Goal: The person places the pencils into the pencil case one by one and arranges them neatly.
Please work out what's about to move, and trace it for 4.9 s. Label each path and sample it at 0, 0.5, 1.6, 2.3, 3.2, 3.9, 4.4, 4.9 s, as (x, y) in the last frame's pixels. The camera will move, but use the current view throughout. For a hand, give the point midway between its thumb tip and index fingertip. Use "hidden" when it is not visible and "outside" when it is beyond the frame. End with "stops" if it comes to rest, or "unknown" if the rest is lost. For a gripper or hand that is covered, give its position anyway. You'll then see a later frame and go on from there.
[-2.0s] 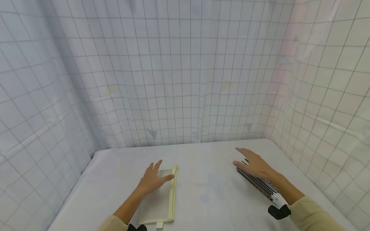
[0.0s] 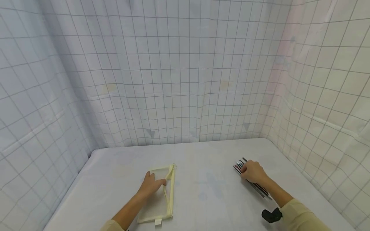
dark striped pencil with white eraser: (251, 184) (240, 182) (198, 185) (178, 190) (165, 191) stops
right hand: (236, 175) (226, 170) (188, 174) (169, 179) (159, 178) (165, 176) (174, 174) (187, 171)

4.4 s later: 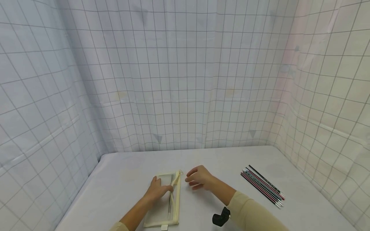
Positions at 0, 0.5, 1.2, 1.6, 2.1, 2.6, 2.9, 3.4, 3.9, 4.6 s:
dark striped pencil with white eraser: hidden hidden hidden hidden hidden (260, 191) (259, 191) (259, 191) (252, 186) (226, 187)
right hand: (180, 178) (193, 176) (211, 175) (223, 174) (237, 175) (245, 180) (245, 182) (245, 183) (238, 176) (215, 175)

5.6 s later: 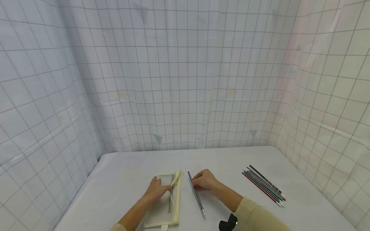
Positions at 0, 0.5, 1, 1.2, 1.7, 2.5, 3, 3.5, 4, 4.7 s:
dark striped pencil with white eraser: (197, 192) (188, 195) (177, 197) (175, 199) (169, 198) stops
right hand: (187, 182) (179, 186) (170, 186) (169, 186) (167, 185) (180, 181) (190, 179) (201, 179) (215, 175) (237, 175)

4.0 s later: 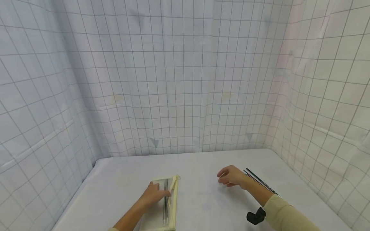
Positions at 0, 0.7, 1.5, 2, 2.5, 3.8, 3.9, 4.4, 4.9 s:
red striped pencil with white eraser: (258, 192) (258, 192) (258, 192) (258, 193) (257, 191) (234, 184) (230, 185) (213, 187) (197, 191)
right hand: (212, 178) (233, 178) (243, 183) (244, 184) (243, 185) (222, 175) (219, 176) (204, 177) (188, 181)

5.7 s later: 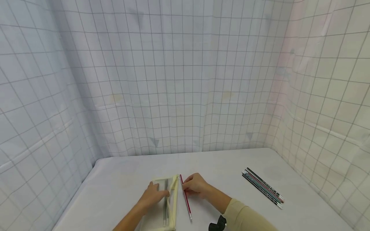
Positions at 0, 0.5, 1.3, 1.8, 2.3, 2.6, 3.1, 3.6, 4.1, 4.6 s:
red striped pencil with white eraser: (186, 196) (179, 200) (169, 201) stops
right hand: (177, 186) (170, 189) (163, 190) (164, 190) (173, 185) (183, 181) (200, 178) (211, 177) (225, 176) (235, 176)

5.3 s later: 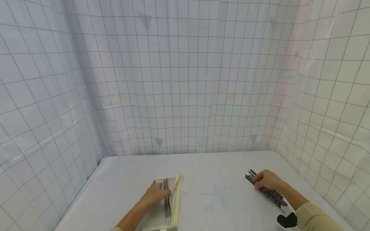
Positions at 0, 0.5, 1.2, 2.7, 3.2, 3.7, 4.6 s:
dark striped pencil with white eraser: (264, 194) (263, 194) (251, 189) (205, 190) (198, 192) (190, 197) (173, 202)
right hand: (248, 184) (248, 185) (237, 179) (195, 178) (187, 181) (180, 186) (167, 189)

